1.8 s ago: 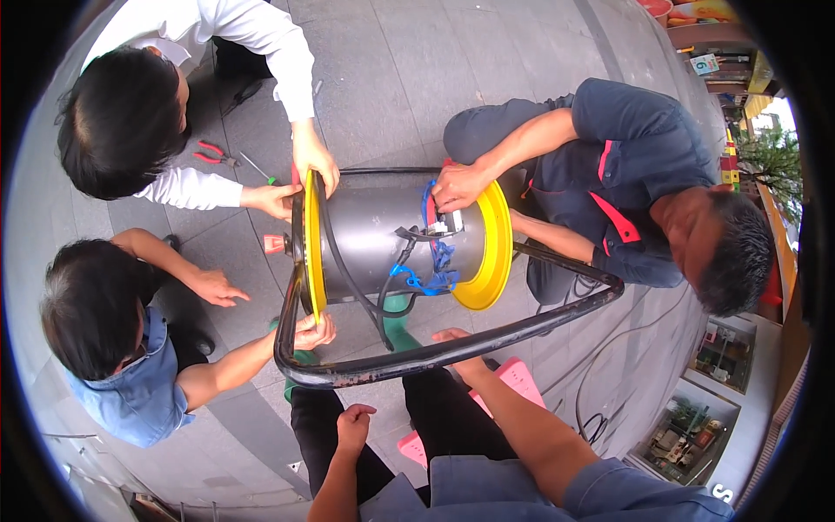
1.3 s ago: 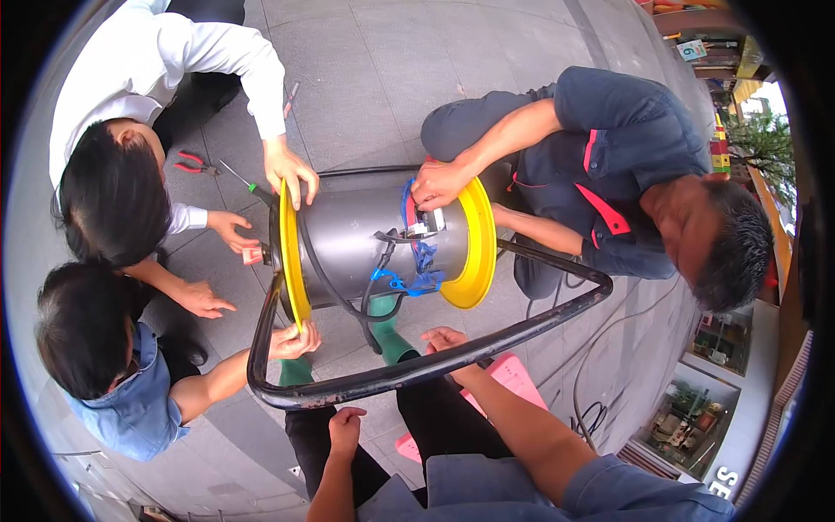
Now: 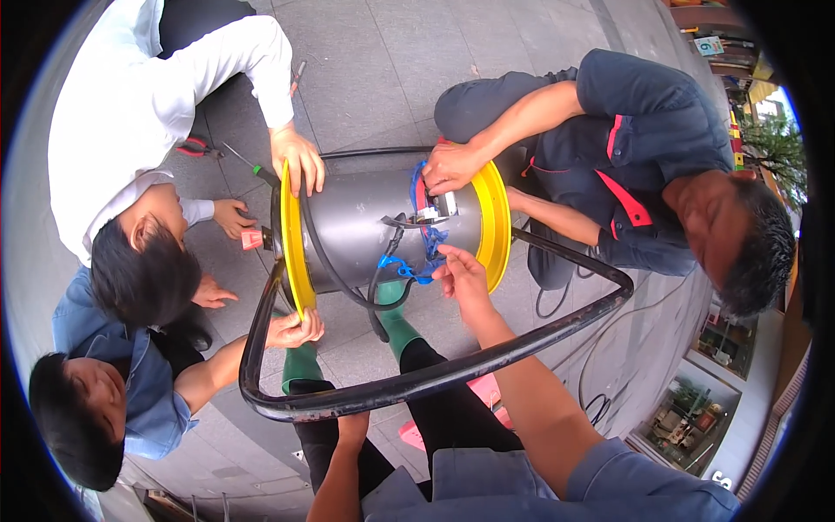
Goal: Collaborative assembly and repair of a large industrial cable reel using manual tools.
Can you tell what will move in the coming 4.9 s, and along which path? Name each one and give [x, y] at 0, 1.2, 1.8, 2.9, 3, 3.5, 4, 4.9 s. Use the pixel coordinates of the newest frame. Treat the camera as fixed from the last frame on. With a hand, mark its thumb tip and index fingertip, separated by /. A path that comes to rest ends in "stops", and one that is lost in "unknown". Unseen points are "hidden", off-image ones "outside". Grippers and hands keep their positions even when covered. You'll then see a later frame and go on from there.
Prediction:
left hand: [355, 407]/[363, 402] [362, 424]/[367, 416] [364, 405]/[366, 406] [334, 419]/[340, 411] [331, 420]/[337, 414] [358, 424]/[366, 417] [378, 417]/[381, 407] [378, 409]/[383, 401]
right hand: [445, 256]/[434, 252] [454, 246]/[451, 219] [422, 369]/[412, 366] [392, 399]/[387, 398] [392, 401]/[386, 399] [419, 393]/[412, 391] [447, 377]/[438, 377] [450, 384]/[442, 385]

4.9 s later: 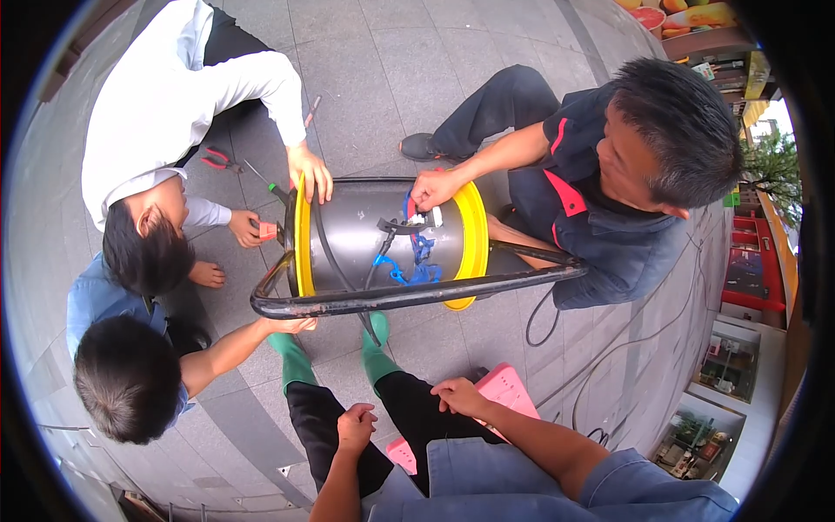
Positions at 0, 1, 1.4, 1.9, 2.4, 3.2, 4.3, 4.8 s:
left hand: [362, 416]/[368, 409] [369, 419]/[374, 412] [368, 417]/[373, 409] [348, 424]/[351, 414] [334, 343]/[336, 325] [342, 296]/[313, 263] [341, 280]/[310, 269] [370, 345]/[373, 331]
right hand: [434, 393]/[427, 394] [438, 390]/[430, 393] [425, 385]/[416, 385] [384, 303]/[379, 289] [449, 289]/[448, 275] [354, 227]/[340, 218] [349, 238]/[339, 229] [382, 317]/[374, 309]

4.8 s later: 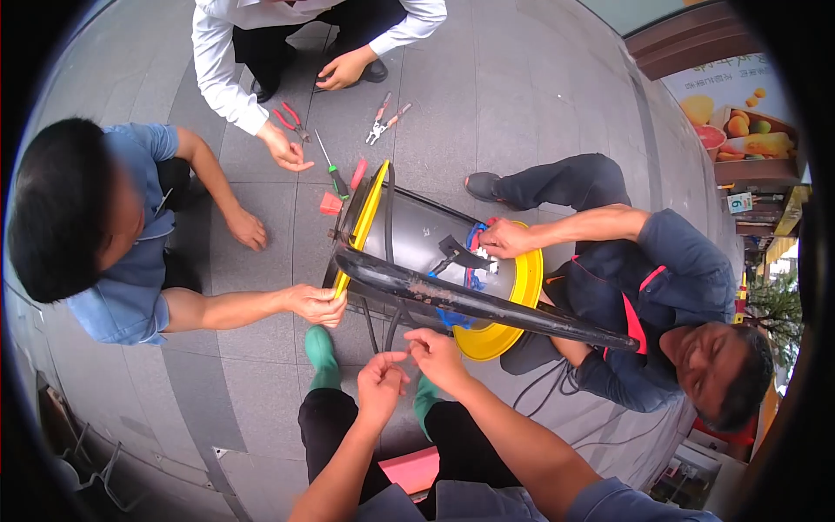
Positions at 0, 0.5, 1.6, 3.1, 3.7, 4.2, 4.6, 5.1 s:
cable reel with yellow flanges and black frame: [433, 258] [433, 258] [433, 258] [428, 262] [422, 260] stops
left hand: [389, 370]/[397, 357] [266, 258]/[275, 247] [279, 171]/[280, 151] [366, 216]/[330, 215] [356, 219]/[343, 210] [348, 221]/[334, 215] [338, 221]/[326, 220] [344, 217]/[327, 221]
right hand: [409, 345]/[403, 334] [373, 349]/[369, 334] [285, 484]/[284, 470] [340, 277]/[349, 248] [362, 248]/[377, 255] [403, 262]/[414, 258] [359, 247]/[370, 242] [357, 249]/[369, 241]

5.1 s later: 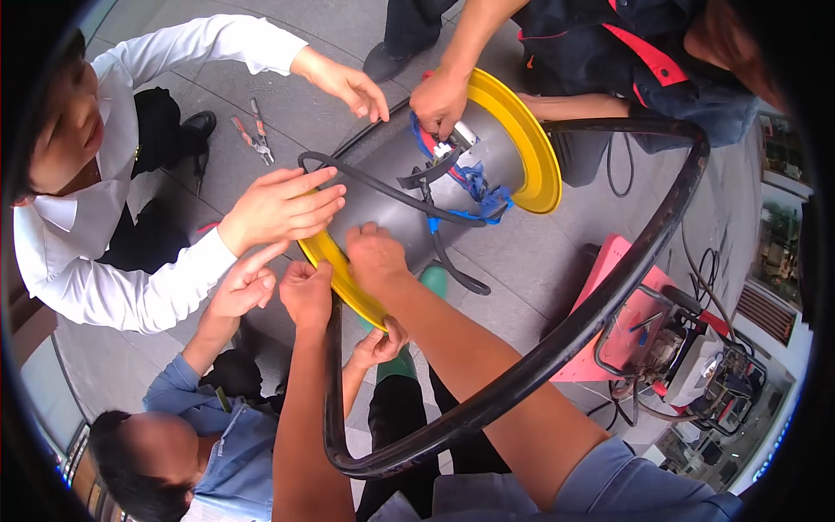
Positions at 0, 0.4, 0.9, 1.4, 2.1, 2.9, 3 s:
left hand: [317, 262]/[313, 279] [321, 261]/[319, 280] [319, 257]/[320, 265] [320, 263]/[312, 279] [295, 283]/[301, 288] [435, 431]/[431, 429] [442, 427]/[438, 426]
right hand: [356, 259]/[356, 243] [382, 300]/[385, 290] [455, 445]/[469, 404] [453, 435]/[464, 394] [454, 430]/[465, 390] [512, 403]/[509, 384] [528, 393]/[525, 376]

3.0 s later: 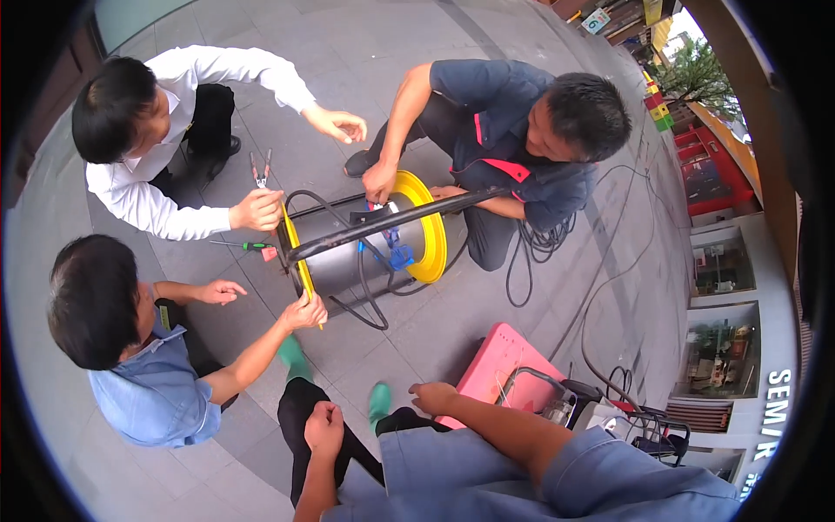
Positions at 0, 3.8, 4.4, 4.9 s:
left hand: [333, 408]/[330, 409] [347, 431]/[351, 427] [350, 445]/[349, 441] [333, 443]/[332, 440]

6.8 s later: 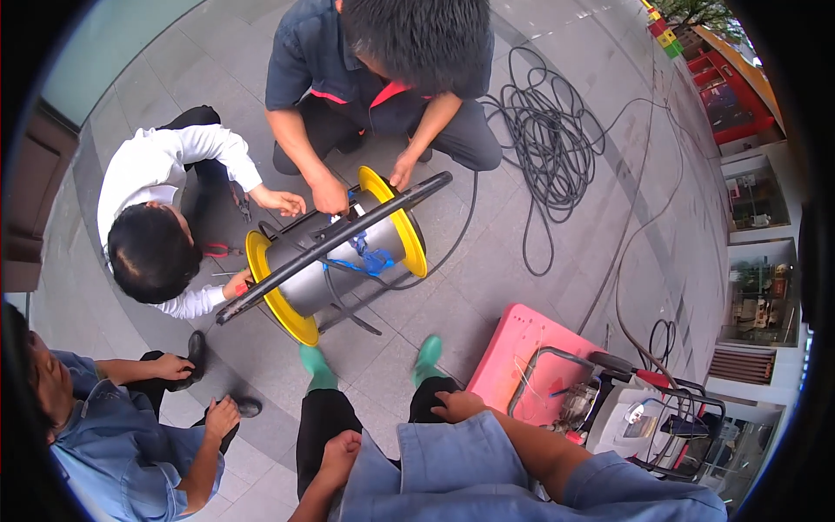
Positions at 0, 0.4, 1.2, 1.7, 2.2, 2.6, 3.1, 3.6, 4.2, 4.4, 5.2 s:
left hand: [362, 448]/[362, 445] [456, 388]/[454, 389] [488, 369]/[487, 369] [501, 357]/[499, 358] [418, 329]/[423, 322] [340, 221]/[336, 220] [437, 297]/[447, 280] [467, 281]/[472, 251] [384, 300]/[379, 285] [380, 353]/[379, 345] [326, 425]/[326, 420]
right hand: [429, 411]/[436, 395] [491, 391]/[489, 389] [486, 348]/[483, 344] [504, 339]/[500, 330] [492, 343]/[489, 336] [424, 336]/[421, 332] [441, 286]/[423, 285] [466, 272]/[457, 282] [430, 327]/[423, 337] [429, 359]/[425, 368] [395, 422]/[401, 428]

